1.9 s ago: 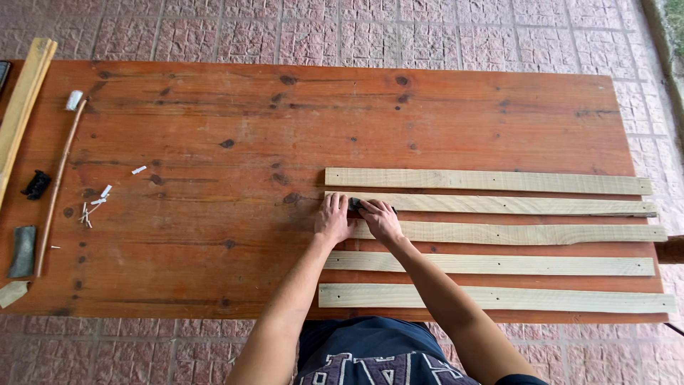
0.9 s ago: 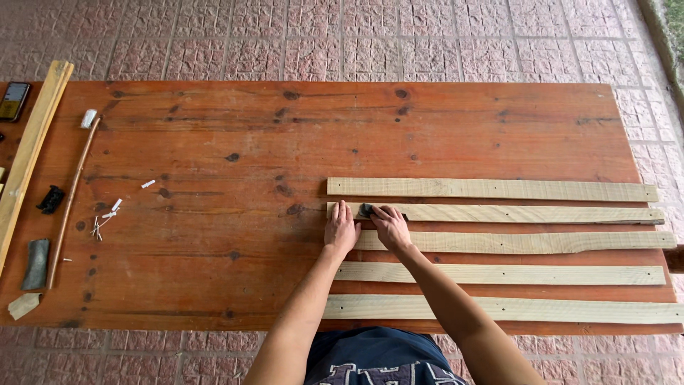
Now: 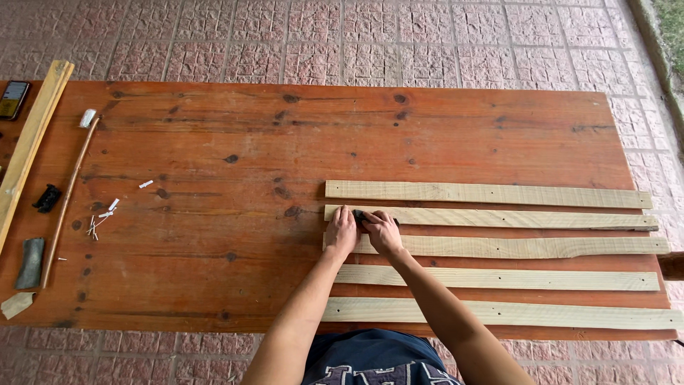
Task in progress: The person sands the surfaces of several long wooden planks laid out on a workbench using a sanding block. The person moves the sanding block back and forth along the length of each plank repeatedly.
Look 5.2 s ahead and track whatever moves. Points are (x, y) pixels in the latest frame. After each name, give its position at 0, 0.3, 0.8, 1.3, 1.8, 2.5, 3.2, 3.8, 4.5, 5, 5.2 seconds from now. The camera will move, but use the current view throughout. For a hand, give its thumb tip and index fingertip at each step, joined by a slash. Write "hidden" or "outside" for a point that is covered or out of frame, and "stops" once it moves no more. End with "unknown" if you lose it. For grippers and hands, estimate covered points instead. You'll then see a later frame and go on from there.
dark sanding block: (366, 218) (376, 215) (372, 219) (373, 218) (376, 216) (377, 213) (375, 217) (373, 216) (374, 213) (387, 209) (376, 213)
left hand: (352, 225)/(348, 212) (359, 230)/(351, 211) (358, 230)/(350, 211) (364, 226)/(353, 210) (366, 227)/(356, 211) (370, 229)/(359, 211) (374, 228)/(358, 207) (375, 224)/(360, 206) (373, 234)/(360, 212) stops
right hand: (368, 229)/(360, 223) (381, 226)/(373, 220) (376, 230)/(368, 224) (377, 231)/(368, 224) (380, 228)/(373, 220) (380, 225)/(373, 219) (378, 229)/(372, 222) (375, 228)/(372, 226) (379, 227)/(371, 219) (393, 220)/(384, 214) (382, 224)/(373, 219)

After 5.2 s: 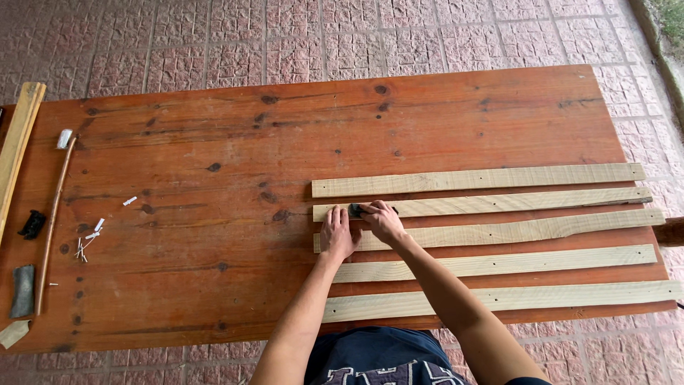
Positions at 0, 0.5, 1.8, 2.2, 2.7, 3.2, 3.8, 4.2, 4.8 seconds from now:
dark sanding block: (362, 211) (371, 208) (365, 214) (373, 208) (377, 217) (367, 211) (377, 209) (370, 215) (371, 209)
left hand: (360, 234)/(345, 211) (361, 234)/(345, 212) (360, 228)/(345, 211) (373, 233)/(357, 214) (369, 234)/(355, 215) (362, 230)/(354, 205) (356, 228)/(355, 211) stops
right hand: (369, 221)/(360, 217) (379, 221)/(370, 215) (371, 225)/(363, 221) (376, 220)/(369, 214) (381, 228)/(375, 224) (363, 218)/(363, 221) (381, 220)/(374, 216) (371, 224)/(365, 222) (370, 217)/(367, 215)

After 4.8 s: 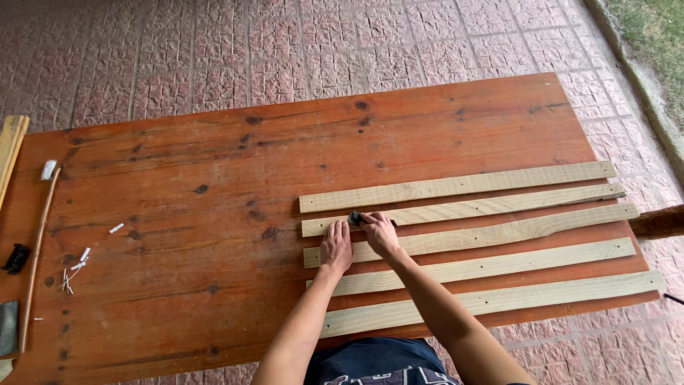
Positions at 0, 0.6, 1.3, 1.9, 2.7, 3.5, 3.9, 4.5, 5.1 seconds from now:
dark sanding block: (361, 219) (370, 218) (374, 219) (367, 225) (369, 227) (365, 226) (375, 219) (383, 223) (383, 226)
left hand: (347, 241)/(346, 224) (349, 241)/(346, 223) (348, 241)/(346, 225) (347, 243)/(346, 226) (347, 241)/(346, 227) (349, 241)/(347, 227) (348, 241)/(347, 225) (362, 242)/(356, 224) (362, 232)/(357, 220)
right hand: (361, 227)/(358, 226) (371, 227)/(366, 223) (377, 227)/(371, 224) (370, 235)/(365, 232) (370, 236)/(365, 233) (368, 236)/(361, 232) (377, 229)/(371, 225) (387, 234)/(381, 228) (392, 236)/(383, 231)

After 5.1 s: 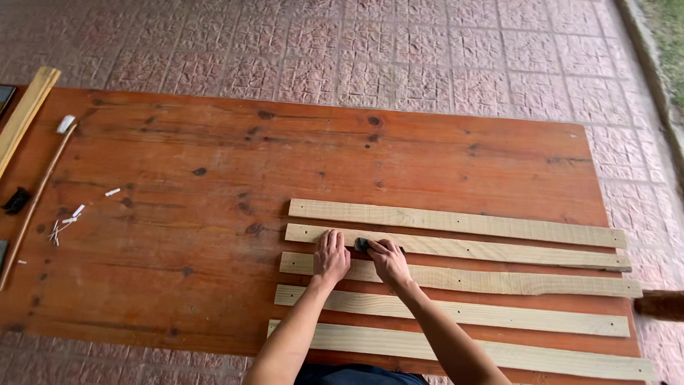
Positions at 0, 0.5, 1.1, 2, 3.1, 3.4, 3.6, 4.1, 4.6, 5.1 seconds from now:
dark sanding block: (368, 246) (364, 238) (364, 239) (366, 244) (385, 237) (382, 243) (392, 243) (380, 243) (391, 237) (399, 245)
left hand: (344, 248)/(341, 235) (346, 242)/(343, 232) (347, 249)/(346, 236) (351, 246)/(347, 236) (364, 248)/(358, 237) (363, 246)/(359, 237) (362, 245)/(359, 237) (364, 245)/(360, 237) (372, 254)/(370, 243) (374, 256)/(370, 244)
right hand: (374, 258)/(366, 252) (369, 251)/(363, 245) (366, 251)/(361, 244) (369, 256)/(363, 250) (389, 250)/(383, 243) (386, 257)/(379, 249) (396, 257)/(390, 249) (384, 256)/(378, 250) (395, 250)/(388, 242) (404, 258)/(397, 251)

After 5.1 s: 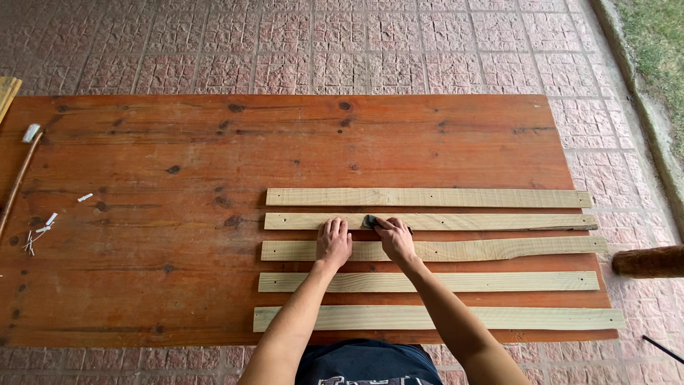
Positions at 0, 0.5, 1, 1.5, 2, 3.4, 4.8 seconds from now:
dark sanding block: (375, 222) (363, 225) (370, 219) (374, 222) (369, 222) (377, 222) (390, 222)
left hand: (350, 235)/(346, 224) (346, 234)/(344, 223) (348, 232)/(343, 222) (347, 237)/(344, 221) (345, 238)/(343, 220) (368, 246)/(360, 229) (376, 262)/(362, 241)
right hand: (380, 235)/(374, 229) (366, 235)/(360, 231) (373, 228)/(367, 225) (378, 235)/(371, 228) (372, 236)/(365, 228) (382, 235)/(374, 226) (395, 235)/(385, 227)

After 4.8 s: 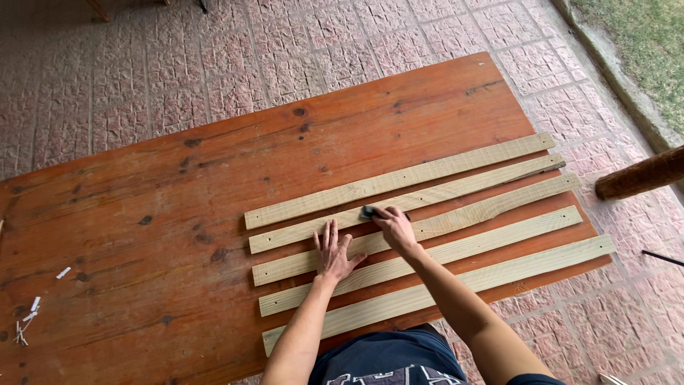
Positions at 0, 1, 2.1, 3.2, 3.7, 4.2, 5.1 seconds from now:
dark sanding block: (374, 213) (372, 208) (392, 206) (384, 210) (389, 201) (397, 206) (414, 199)
left hand: (369, 255)/(351, 238) (367, 230)/(356, 218) (364, 228)/(360, 214) (373, 222)/(367, 214) (375, 224)/(368, 214) (375, 225)/(367, 213) (405, 219)/(396, 206)
right hand: (382, 224)/(370, 219) (379, 217)/(369, 213) (406, 217)/(394, 211) (397, 217)/(386, 216) (399, 209)/(387, 207) (409, 216)/(397, 212) (425, 209)/(412, 206)

